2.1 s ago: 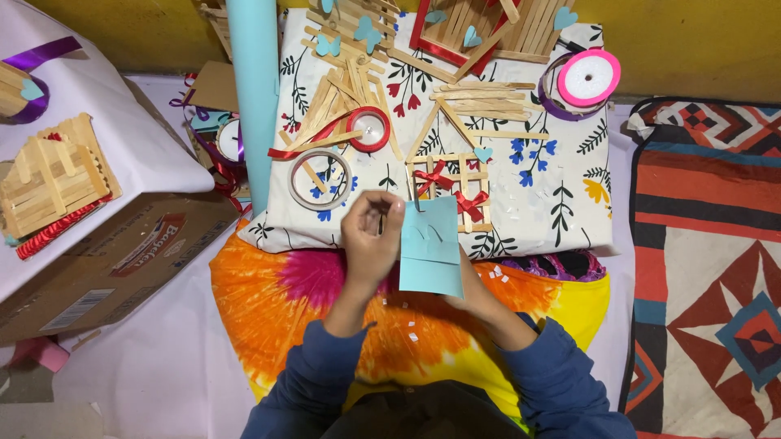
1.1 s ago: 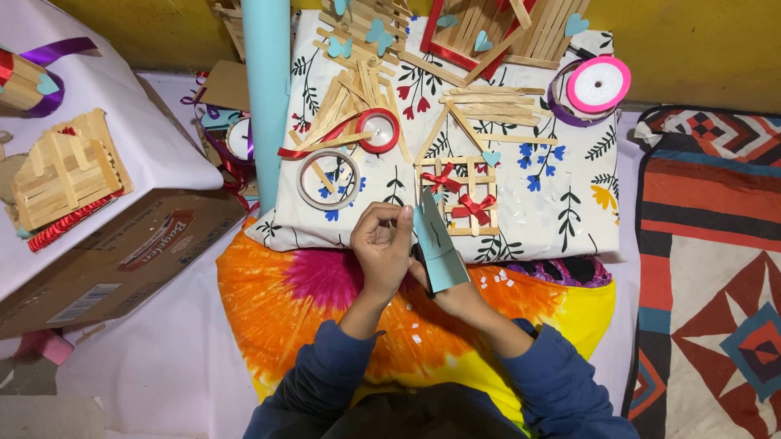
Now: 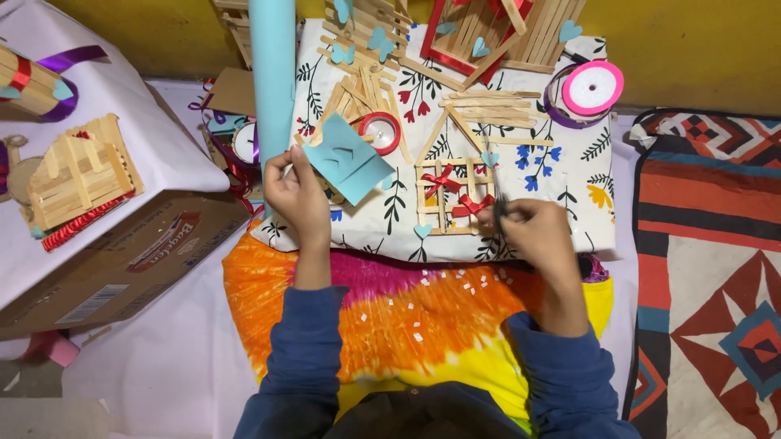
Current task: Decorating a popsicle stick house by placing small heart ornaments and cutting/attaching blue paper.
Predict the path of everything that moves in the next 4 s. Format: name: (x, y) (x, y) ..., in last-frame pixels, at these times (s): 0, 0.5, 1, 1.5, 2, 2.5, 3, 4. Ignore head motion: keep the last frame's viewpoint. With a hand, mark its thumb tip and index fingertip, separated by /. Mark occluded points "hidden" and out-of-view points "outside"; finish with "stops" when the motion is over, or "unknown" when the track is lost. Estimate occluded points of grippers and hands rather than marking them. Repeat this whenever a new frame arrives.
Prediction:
blue paper piece with cutouts: (347, 159) (346, 143) (347, 131) (349, 138) stops
black-handled scissors: (498, 205) (539, 180) (545, 191) stops
small blue paper heart: (387, 180) (387, 180) (410, 174) (435, 166) (461, 159) stops
left hand: (293, 149)/(299, 157) (296, 142)/(304, 148) (301, 146)/(305, 150) (316, 153)/(301, 150) (455, 167)/(454, 157) (453, 172)/(454, 155) (450, 167)/(444, 157) (452, 165)/(450, 160)
right hand: (479, 218)/(488, 213) (538, 206)/(553, 202) (405, 198)/(385, 182) (401, 168)/(401, 165) (458, 161)/(458, 155) (452, 169)/(456, 149) (454, 164)/(457, 157) (471, 164)/(474, 149)

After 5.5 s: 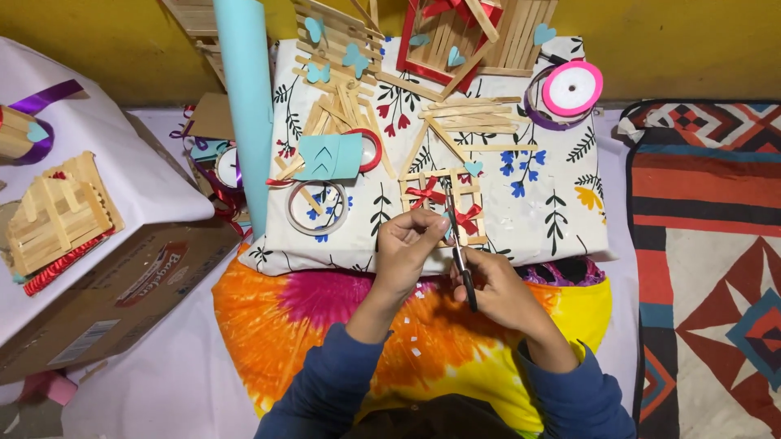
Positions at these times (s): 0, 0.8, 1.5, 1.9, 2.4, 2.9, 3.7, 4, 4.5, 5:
black-handled scissors: (459, 248) (458, 249) (463, 253) (463, 254) (463, 250) (465, 249) (509, 249) (515, 248) (529, 204) (519, 190)
small blue paper heart: (447, 230) (445, 222) (448, 223) (449, 219) (452, 223) (452, 220) (496, 216) (496, 208) (442, 183) (411, 172)
left hand: (447, 220)/(445, 224) (449, 225)/(446, 225) (446, 230)/(446, 227) (445, 221)/(448, 227) (450, 227)/(454, 238) (448, 226)/(451, 234) (490, 215)/(491, 223) (490, 211)/(492, 216) (434, 182)/(441, 176) (405, 168)/(408, 167)
right hand: (447, 298)/(455, 280) (449, 295)/(454, 280) (454, 294)/(464, 288) (455, 295)/(459, 284) (457, 291)/(459, 279) (461, 291)/(461, 283) (493, 277)/(500, 285) (499, 268)/(513, 285) (543, 235)/(561, 220) (555, 199)/(552, 195)

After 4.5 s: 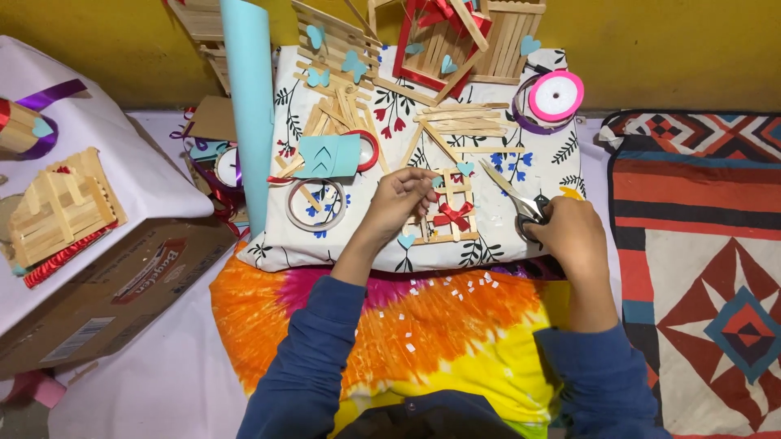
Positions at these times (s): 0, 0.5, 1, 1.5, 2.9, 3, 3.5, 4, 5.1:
black-handled scissors: (519, 202) (509, 190) stops
small blue paper heart: (437, 182) (408, 171) (417, 180) (427, 174) stops
left hand: (430, 180)/(435, 175) (402, 167)/(405, 166) (413, 174)/(412, 175) (426, 183)/(423, 171) (422, 181)/(420, 173) (420, 180)/(418, 174) (427, 186)/(423, 165) (420, 177)/(419, 174) (420, 177)/(419, 172)
right hand: (531, 232)/(548, 217) (543, 198)/(540, 195) (428, 190)/(429, 164) (428, 177)/(430, 167) (430, 178)/(430, 159) (432, 175)/(432, 154) (429, 180)/(432, 172) (432, 177)/(432, 167) (445, 166)/(450, 156)

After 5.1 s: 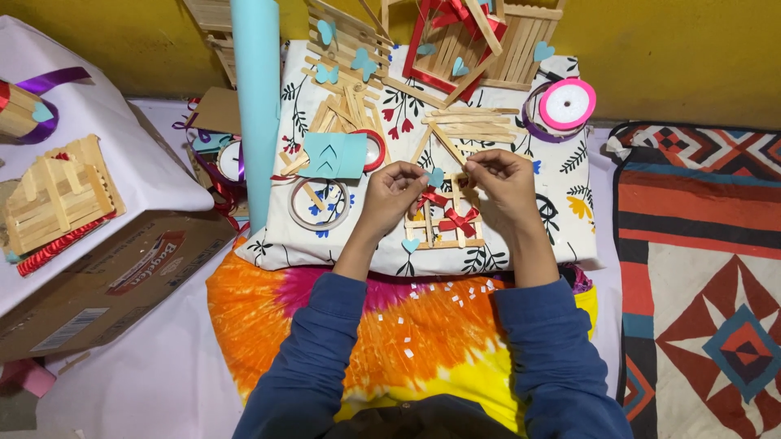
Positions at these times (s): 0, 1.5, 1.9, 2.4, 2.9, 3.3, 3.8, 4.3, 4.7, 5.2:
popsicle stick lattice house with red bows: (442, 204) (447, 221) (447, 236) (445, 241) (445, 241) (445, 236) (445, 237) (445, 237) (441, 223) (440, 220)
small blue paper heart: (436, 178) (474, 151) (468, 157) (462, 163) (460, 158) (460, 153) (464, 152) (465, 155) (474, 159) (466, 166)
small blue paper heart: (410, 245) (407, 266) (403, 280) (402, 285) (403, 286) (403, 281) (402, 280) (404, 282) (406, 273) (405, 272)
small blue paper heart: hidden (487, 204) (491, 229) (488, 233) (486, 228) (486, 223) (487, 224) (485, 222) (480, 205) (475, 200)
left hand: (427, 179)/(426, 173) (449, 157)/(444, 145) (457, 169)/(463, 157) (452, 168)/(463, 163) (459, 167)/(458, 161) (460, 167)/(461, 158) (448, 163)/(460, 156) (458, 165)/(463, 156) (440, 146)/(444, 140) (442, 134)/(443, 141)
right hand: (454, 169)/(460, 160) (480, 152)/(482, 146) (475, 155)/(477, 150) (467, 159)/(471, 152) (468, 157)/(467, 155) (463, 163)/(468, 154) (471, 153)/(470, 153) (467, 158)/(470, 159) (475, 162)/(481, 153) (470, 174)/(470, 163)

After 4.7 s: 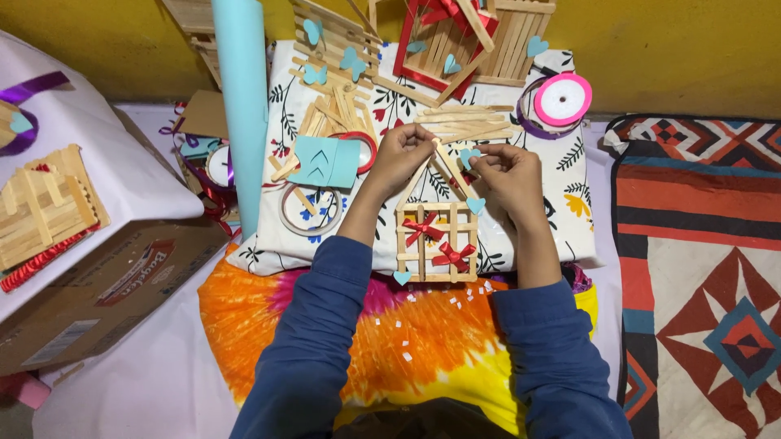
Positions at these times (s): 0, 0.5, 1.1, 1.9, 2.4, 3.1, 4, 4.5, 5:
popsicle stick lattice house with red bows: (436, 226) (434, 223) (428, 207) (425, 200) (426, 198) (427, 194) (426, 194) (427, 191) (436, 162)
small blue paper heart: (402, 277) (401, 276) (405, 264) (406, 259) (406, 257) (410, 254) (409, 254) (410, 252) (407, 218)
small blue paper heart: (476, 205) (470, 200) (460, 174) (451, 167) (453, 168) (459, 171) (460, 172) (460, 170) (478, 154)
left hand: (433, 146)/(437, 139) (435, 133)/(436, 141) (407, 114)/(409, 123) (404, 132)/(421, 133) (402, 130)/(421, 131) (399, 130)/(418, 129) (396, 128)/(414, 127) (393, 125)/(411, 127) (385, 190)/(372, 162)
right hand: (469, 161)/(475, 151) (465, 174)/(465, 162) (469, 189)/(468, 172) (457, 173)/(458, 168) (465, 167)/(460, 168) (458, 178)/(462, 176) (457, 180)/(460, 179) (464, 175)/(461, 178) (468, 165)/(467, 174)

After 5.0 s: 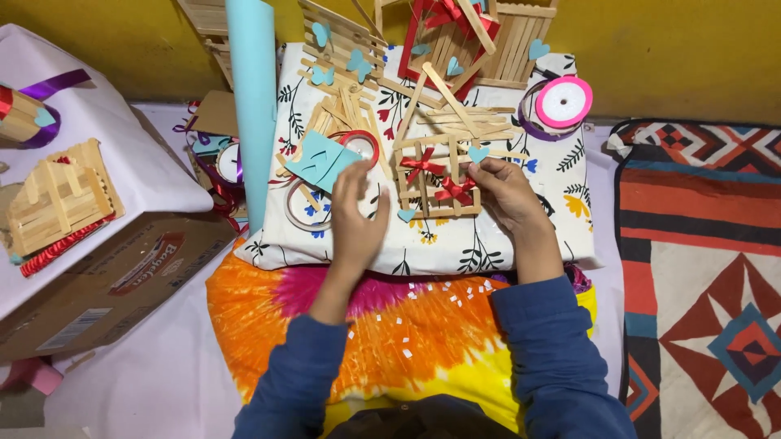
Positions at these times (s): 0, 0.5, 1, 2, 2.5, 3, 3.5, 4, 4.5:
small blue paper heart: (406, 215) (405, 215) (406, 216) (405, 216) hidden hidden hidden (392, 209) (396, 205)
left hand: (384, 186)/(372, 159) (411, 221)/(400, 215) (407, 219)/(401, 220) (406, 218)/(403, 218) (404, 220)/(400, 223) (402, 225)/(406, 230) (397, 217)/(405, 221) (386, 209)/(385, 204) (394, 209)/(393, 202)

